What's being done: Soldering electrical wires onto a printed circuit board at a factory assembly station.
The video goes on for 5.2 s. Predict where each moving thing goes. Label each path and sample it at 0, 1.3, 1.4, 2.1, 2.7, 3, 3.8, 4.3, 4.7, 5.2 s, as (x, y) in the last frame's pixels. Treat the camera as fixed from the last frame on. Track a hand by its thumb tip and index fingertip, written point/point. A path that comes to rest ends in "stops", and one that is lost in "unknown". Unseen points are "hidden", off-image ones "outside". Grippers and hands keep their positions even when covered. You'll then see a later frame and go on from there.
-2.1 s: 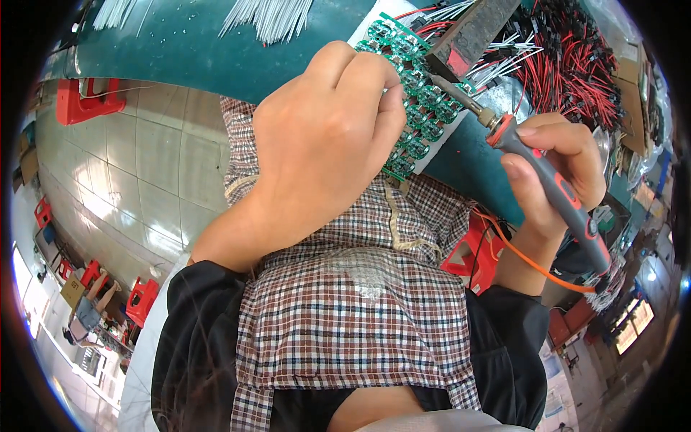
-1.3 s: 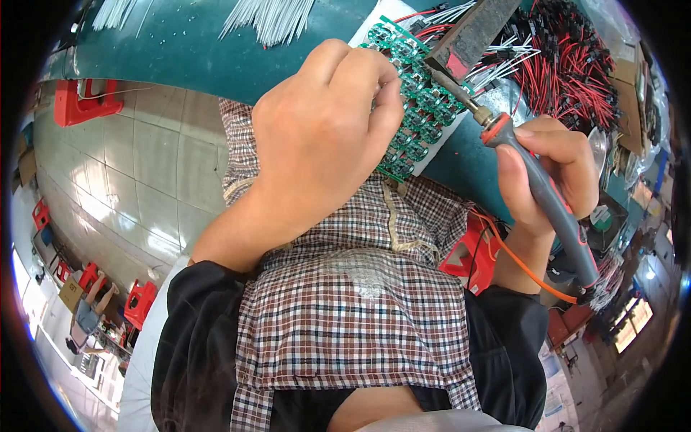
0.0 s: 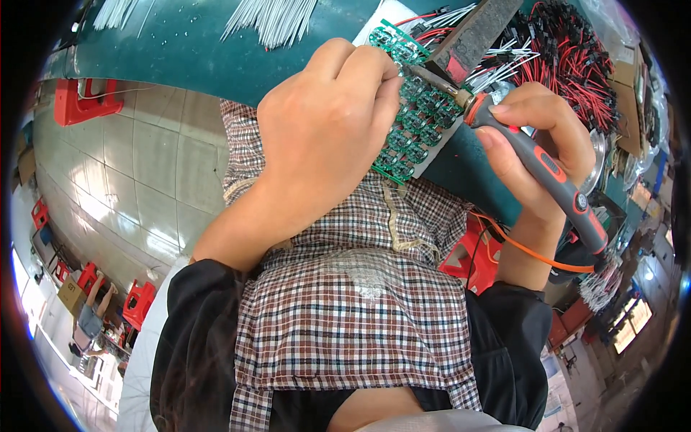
grey and red soldering iron: (516, 143) (492, 185) (492, 184) (491, 202) (472, 193) (481, 210) (460, 217) (442, 198) (450, 200) (466, 180)
thin silver solder wire: hidden hidden hidden hidden (366, 132) (361, 136) (351, 146) (335, 137) (333, 136) (349, 118)
left hand: (389, 84)/(383, 79) (357, 129)/(359, 126) (357, 129)/(360, 127) (349, 145)/(348, 142) (352, 145)/(348, 143) (348, 152)/(344, 152) (339, 159)/(336, 157) (324, 148)/(320, 148) (323, 148)/(318, 145) (331, 132)/(327, 133)
right hand: (478, 131)/(501, 111) (459, 169)/(484, 156) (457, 169)/(481, 155) (457, 183)/(483, 176) (437, 181)/(459, 168) (447, 193)/(471, 183) (424, 203)/(449, 198) (405, 187)/(428, 176) (412, 187)/(428, 174) (426, 164)/(449, 148)

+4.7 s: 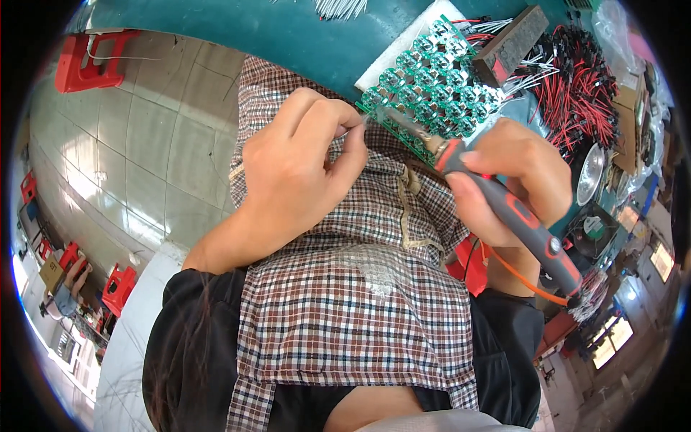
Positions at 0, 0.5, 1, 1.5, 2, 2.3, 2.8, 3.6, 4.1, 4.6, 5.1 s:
grey and red soldering iron: (485, 188) (499, 171) (527, 170) (496, 167) (517, 154) (515, 147) (538, 140) (553, 126) (545, 113) (539, 136) (517, 134)
thin silver solder wire: (367, 119) (387, 103) (384, 99) (381, 95) (399, 84) (404, 88) (410, 77) (420, 58) (433, 54) (424, 39) (425, 41)
left hand: (353, 130)/(353, 125) (365, 115)/(365, 113) (367, 109)/(363, 103) (365, 103)/(363, 97) (379, 99)/(378, 97) (385, 99)/(380, 94) (397, 85)/(396, 77) (401, 65)/(404, 60) (412, 58)/(413, 52) (400, 51)/(397, 44) (409, 49)/(406, 44)
right hand: (447, 174)/(467, 161) (463, 153)/(486, 140) (493, 154)/(518, 144) (466, 152)/(487, 141) (484, 137)/(508, 130) (483, 133)/(503, 122) (507, 118)/(530, 113) (527, 106)/(545, 103) (515, 97)/(533, 90) (498, 107)/(535, 105) (477, 101)/(513, 104)

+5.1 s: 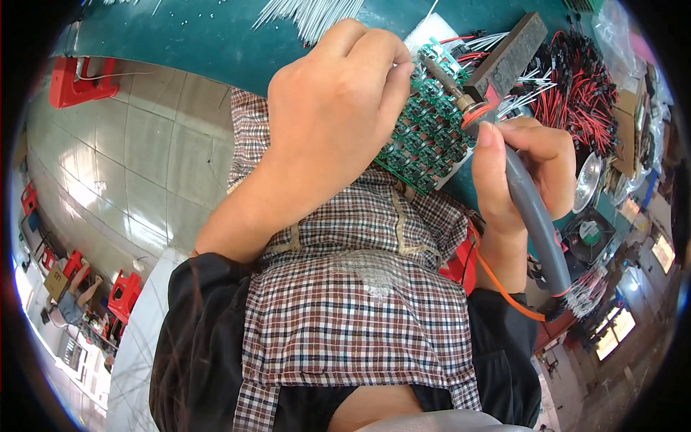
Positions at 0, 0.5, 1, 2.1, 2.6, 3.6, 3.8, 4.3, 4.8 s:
grey and red soldering iron: (507, 158) (504, 177) (510, 179) (481, 211) (464, 216) (452, 229) (457, 225) (442, 240) (435, 241)
thin silver solder wire: (416, 60) (403, 79) (400, 81) (391, 95) (391, 99) (391, 117) (391, 116) (373, 127) (379, 135)
left hand: (399, 70)/(396, 65) (384, 88)/(383, 83) (381, 92)/(377, 86) (377, 103)/(373, 99) (376, 107)/(372, 102) (372, 117)/(371, 111) (377, 120)/(374, 118) (360, 135)/(355, 133) (368, 141)/(360, 138)
right hand: (468, 124)/(504, 127) (474, 140)/(507, 152) (474, 144)/(515, 152) (454, 174)/(485, 183) (432, 175)/(467, 185) (426, 192)/(453, 201) (432, 192)/(462, 198) (416, 206)/(442, 211) (409, 208)/(435, 215)

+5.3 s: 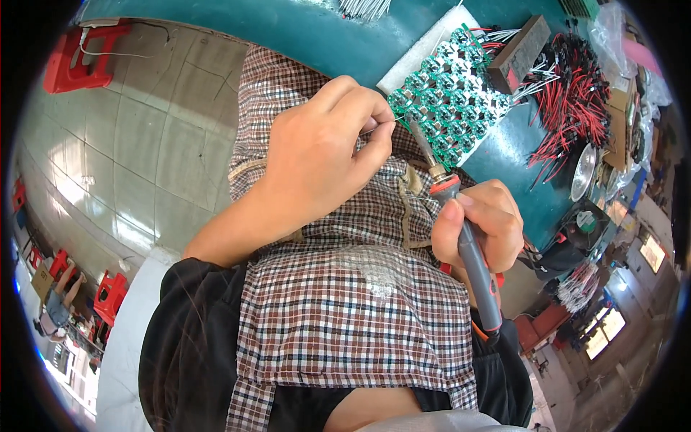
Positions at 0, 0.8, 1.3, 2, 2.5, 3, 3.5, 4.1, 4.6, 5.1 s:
grey and red soldering iron: (463, 229) (481, 222) (478, 215) (496, 198) (496, 193) (514, 179) (514, 179) (526, 164) (528, 157) (530, 179)
thin silver solder wire: (399, 119) (405, 111) (413, 108) (422, 88) (426, 92) (433, 83) (439, 75) hidden hidden hidden
left hand: (385, 129)/(378, 123) (383, 118)/(384, 113) (393, 115)/(391, 109) (400, 99)/(398, 95) (408, 98)/(406, 94) (414, 78)/(421, 71) (421, 78)/(425, 71) (431, 62)/(436, 57) (434, 61)/(439, 55) (439, 80)/(446, 74)
right hand: (440, 197)/(467, 202) (458, 188)/(485, 194) (454, 177)/(481, 184) (473, 162)/(497, 170) (475, 157)/(497, 165) (493, 144)/(514, 155) (487, 142)/(512, 155) (507, 127)/(528, 141) (501, 119)/(526, 130) (514, 143)/(531, 155)

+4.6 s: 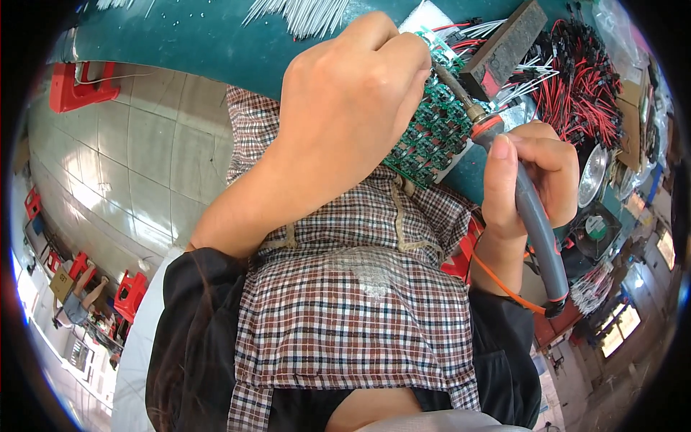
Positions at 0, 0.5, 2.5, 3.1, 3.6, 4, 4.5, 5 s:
grey and red soldering iron: (516, 174) (520, 197) (483, 227) (482, 231) (468, 245) (459, 247) (460, 263) (456, 251)
thin silver solder wire: hidden hidden (413, 119) (414, 127) (397, 138) (399, 141) (382, 156) (394, 147)
left hand: (412, 71)/(416, 64) (420, 91)/(426, 84) (386, 121)/(398, 117) (395, 125)/(398, 122) (376, 147)/(375, 143) (382, 142)/(384, 137) (362, 166)/(360, 164) (375, 156)/(373, 153)
right hand: (488, 132)/(515, 143) (503, 156)/(522, 170) (461, 190)/(489, 200) (460, 193)/(486, 203) (441, 211)/(471, 216) (434, 211)/(461, 218) (435, 232)/(465, 239) (429, 219)/(455, 226)

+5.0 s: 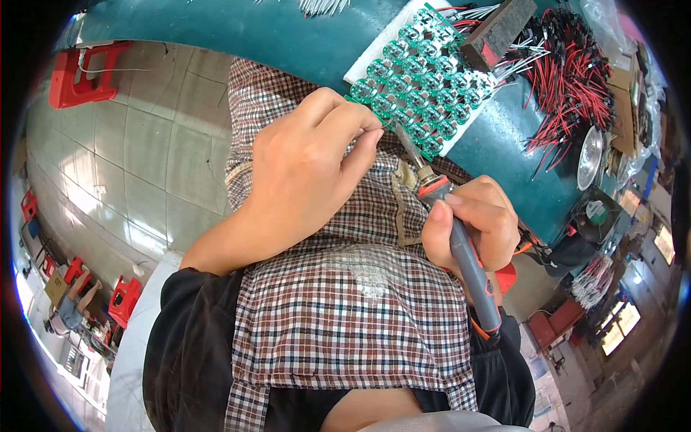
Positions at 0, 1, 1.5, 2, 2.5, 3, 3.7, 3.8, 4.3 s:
grey and red soldering iron: (457, 231) (462, 243) (469, 246) (470, 242) (471, 238) (472, 230) (495, 219) (495, 215) (494, 207)
thin silver solder wire: (388, 126) (399, 139) (383, 140) (369, 138) (379, 134) (405, 123) (412, 114) (417, 109) (422, 109)
left hand: (368, 137)/(366, 132) (383, 148)/(378, 144) (368, 153)/(364, 148) (349, 149)/(347, 146) (359, 147)/(356, 143) (388, 133)/(384, 129) (391, 124)/(389, 121) (397, 118)/(394, 115) (398, 109)/(402, 105)
right hand: (426, 200)/(454, 204) (438, 211)/(463, 217) (438, 213)/(466, 219) unknown

